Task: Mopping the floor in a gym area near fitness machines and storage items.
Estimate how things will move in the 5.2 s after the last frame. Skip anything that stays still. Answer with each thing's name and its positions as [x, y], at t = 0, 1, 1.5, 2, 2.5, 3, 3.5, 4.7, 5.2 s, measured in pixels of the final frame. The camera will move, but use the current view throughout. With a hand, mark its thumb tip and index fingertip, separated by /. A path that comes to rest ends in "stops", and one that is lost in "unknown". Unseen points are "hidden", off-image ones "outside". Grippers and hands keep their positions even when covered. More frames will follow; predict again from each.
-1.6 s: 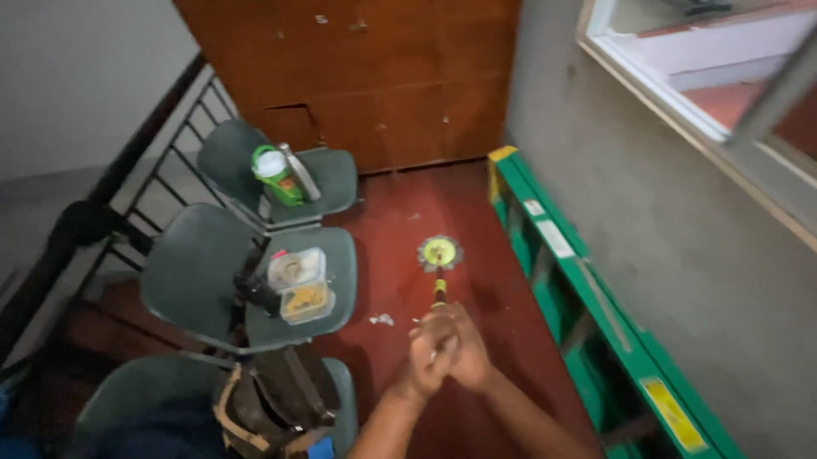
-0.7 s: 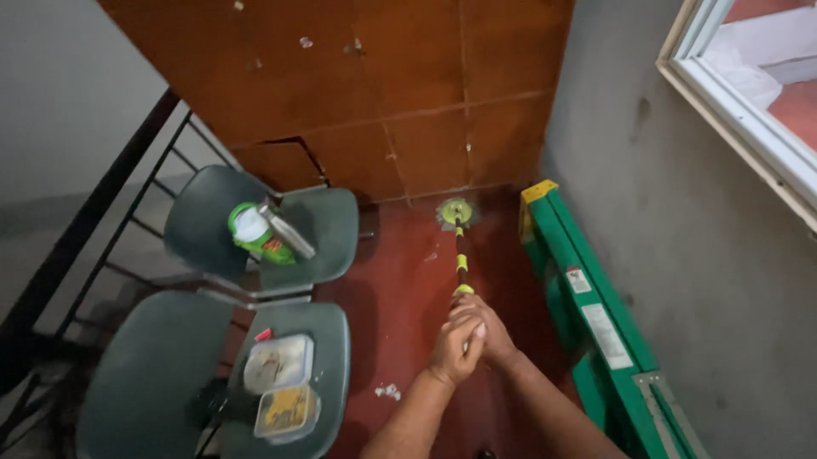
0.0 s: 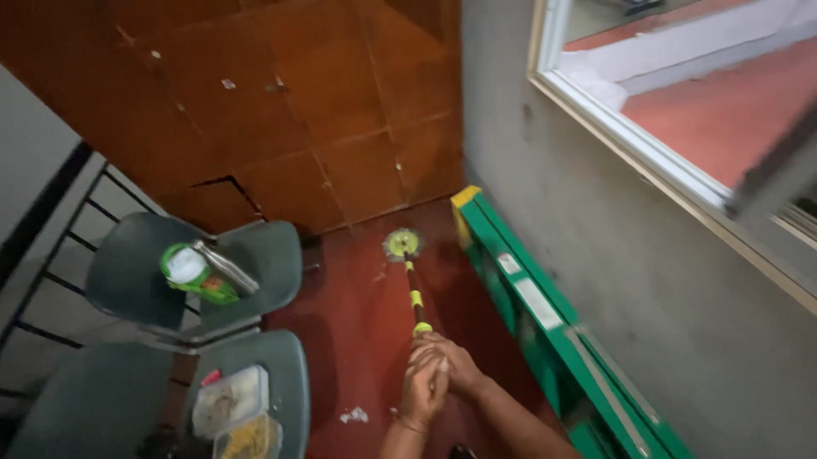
spin mop with yellow-green head: [415, 292] outside outside [444, 371] [403, 268] [400, 197] [410, 242] outside outside
left hand: [444, 362]/[447, 357] outside outside [509, 448]/[505, 454] [443, 313]/[443, 320] [429, 226]/[429, 235] [443, 289]/[444, 289] outside outside
right hand: [425, 364]/[416, 353] outside outside [462, 433]/[457, 416] [428, 320]/[422, 301] [418, 251]/[411, 244] [431, 294]/[420, 289] outside outside

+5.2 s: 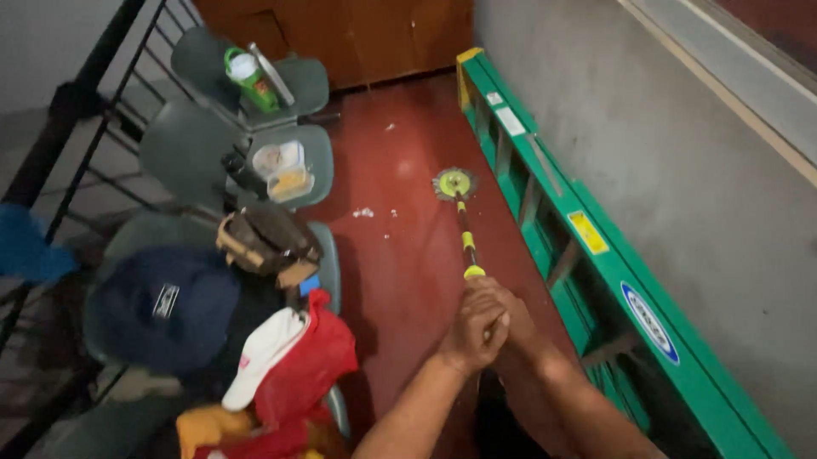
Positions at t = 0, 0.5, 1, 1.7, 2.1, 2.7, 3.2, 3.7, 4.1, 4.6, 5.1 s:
spin mop with yellow-green head: [466, 237] [448, 319] [462, 202] [457, 69] outside [432, 17] [440, 7] [426, 25] [410, 42] [426, 75] [417, 128]
left hand: [508, 316]/[505, 318] [493, 421]/[489, 422] [500, 280]/[495, 287] [484, 105]/[481, 111] [430, 16]/[431, 25] [436, 36]/[438, 40] [447, 31]/[447, 35] [439, 64]/[436, 69] [426, 78]/[426, 82] [458, 117]/[457, 120] [456, 175]/[453, 183]
right hand: [478, 311]/[470, 306] [457, 395]/[452, 380] [481, 273]/[470, 263] [463, 125]/[455, 124] [421, 53]/[417, 41] [434, 74]/[430, 72] [436, 70]/[439, 68] [427, 83]/[423, 81] [414, 98]/[407, 96] [437, 140]/[436, 139] [434, 200]/[427, 200]

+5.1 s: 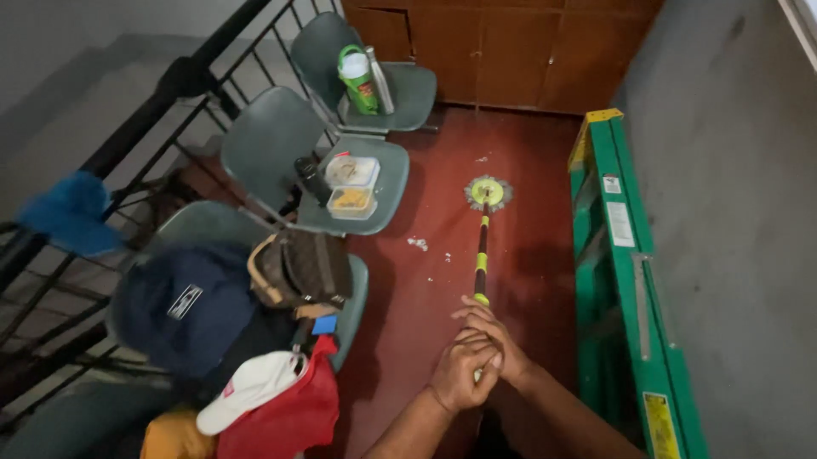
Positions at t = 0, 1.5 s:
spin mop with yellow-green head: [481, 259] [434, 205]
left hand: [499, 360]/[493, 363] [451, 289]/[450, 290]
right hand: [467, 351]/[462, 341] [428, 288]/[425, 274]

